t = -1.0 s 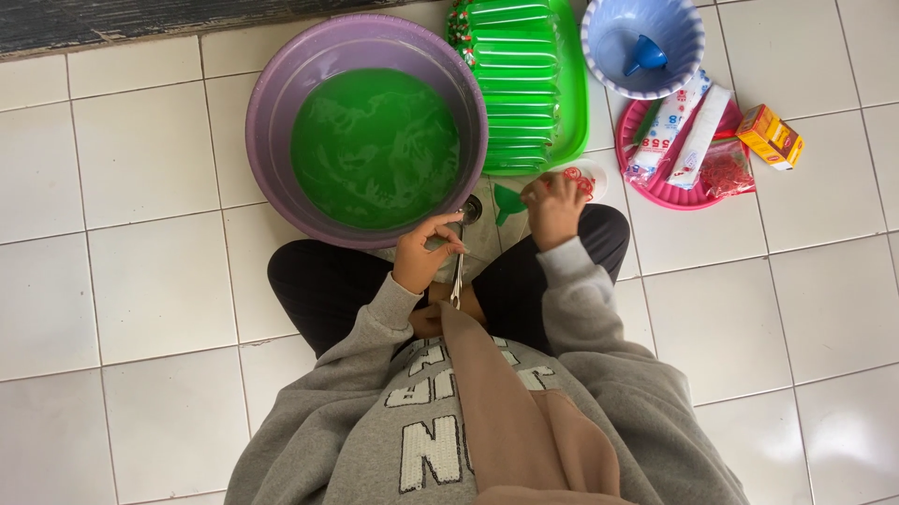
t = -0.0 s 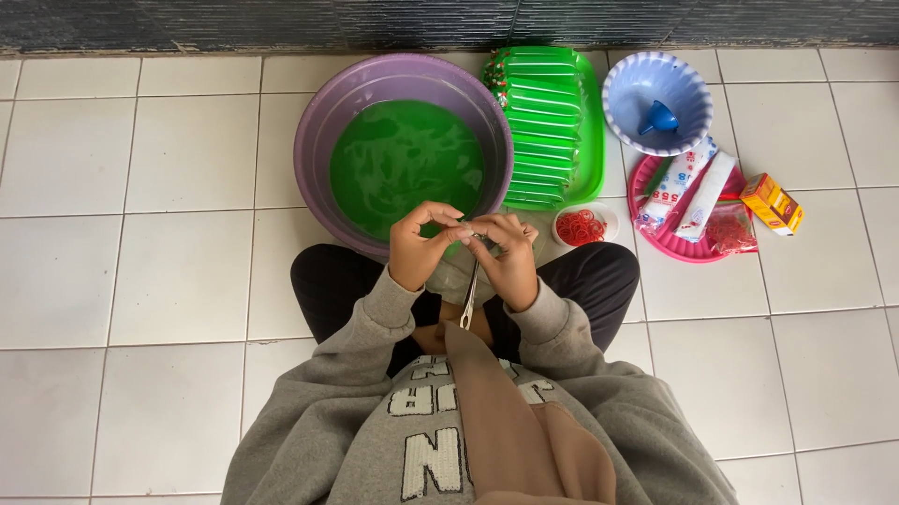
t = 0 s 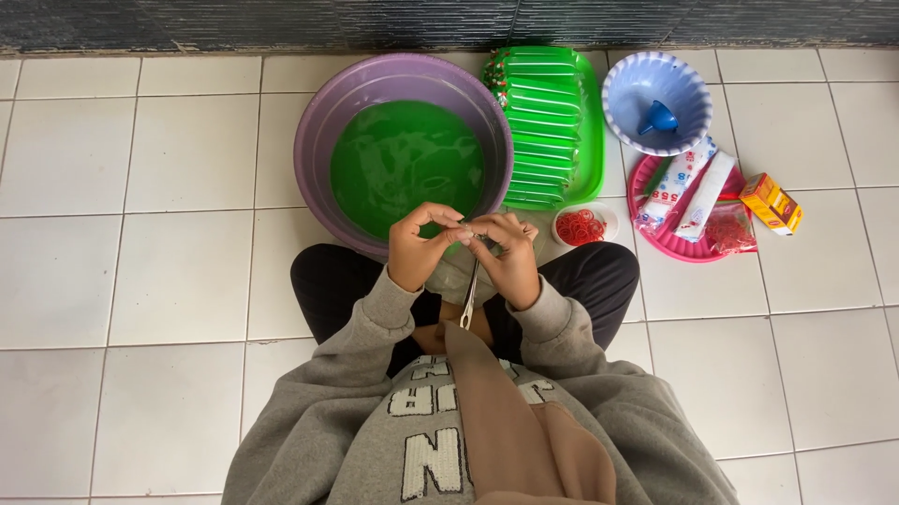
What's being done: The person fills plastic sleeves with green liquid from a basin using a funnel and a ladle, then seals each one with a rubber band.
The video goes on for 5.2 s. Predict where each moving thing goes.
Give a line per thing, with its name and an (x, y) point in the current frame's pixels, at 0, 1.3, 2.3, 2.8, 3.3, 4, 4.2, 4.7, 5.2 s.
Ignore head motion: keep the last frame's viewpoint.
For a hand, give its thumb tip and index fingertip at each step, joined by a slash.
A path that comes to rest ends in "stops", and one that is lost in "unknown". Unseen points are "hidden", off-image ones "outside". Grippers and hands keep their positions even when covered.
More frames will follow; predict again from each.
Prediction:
plastic sleeve of green liquid: (465, 241) (460, 274) (454, 263) (500, 305) (526, 255) (525, 245) (519, 245) (485, 273) (460, 287)
left hand: (470, 228)/(460, 216) (459, 250)/(446, 260) (456, 244)/(440, 266) (510, 280)/(505, 292) (545, 221)/(541, 228) (540, 206)/(538, 212) (525, 206)/(525, 211) (474, 230)/(475, 226) (458, 254)/(456, 260)
right hand: (462, 237)/(459, 228) (459, 257)/(444, 254) (452, 275)/(449, 261) (473, 311)/(471, 327) (543, 232)/(541, 227) (563, 216)/(560, 222) (567, 219)/(567, 224) (509, 224)/(514, 222) (471, 245)/(465, 243)

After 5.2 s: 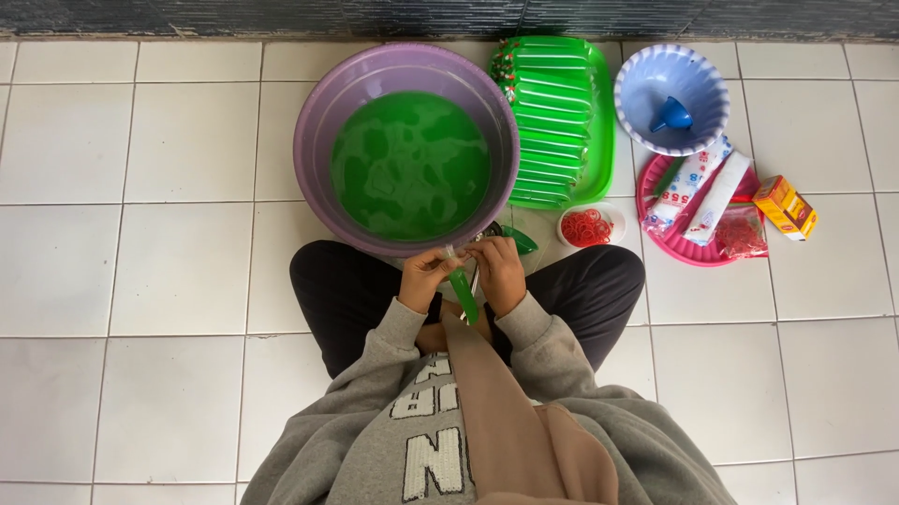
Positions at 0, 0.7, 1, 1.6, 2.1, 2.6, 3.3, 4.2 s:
plastic sleeve of green liquid: (462, 289) (460, 292) (459, 292) (460, 300) (484, 280) (508, 264) (487, 283) (531, 268)
red rubber band: (468, 252) (464, 258) (462, 259) (474, 250) (484, 243) (489, 239) (499, 233) (497, 222)
left hand: (461, 255)/(458, 261) (458, 258)/(460, 262) (457, 257)/(458, 263) (465, 284)/(462, 294) (475, 235)/(476, 240) (518, 240)/(514, 245) (488, 212)/(498, 222) (471, 211)/(482, 220)
right hand: (474, 246)/(468, 244) (468, 262)/(465, 257) (465, 267)/(462, 262) (482, 262)/(480, 268) (515, 220)/(519, 238) (487, 266)/(483, 288) (530, 213)/(525, 234) (525, 207)/(520, 213)

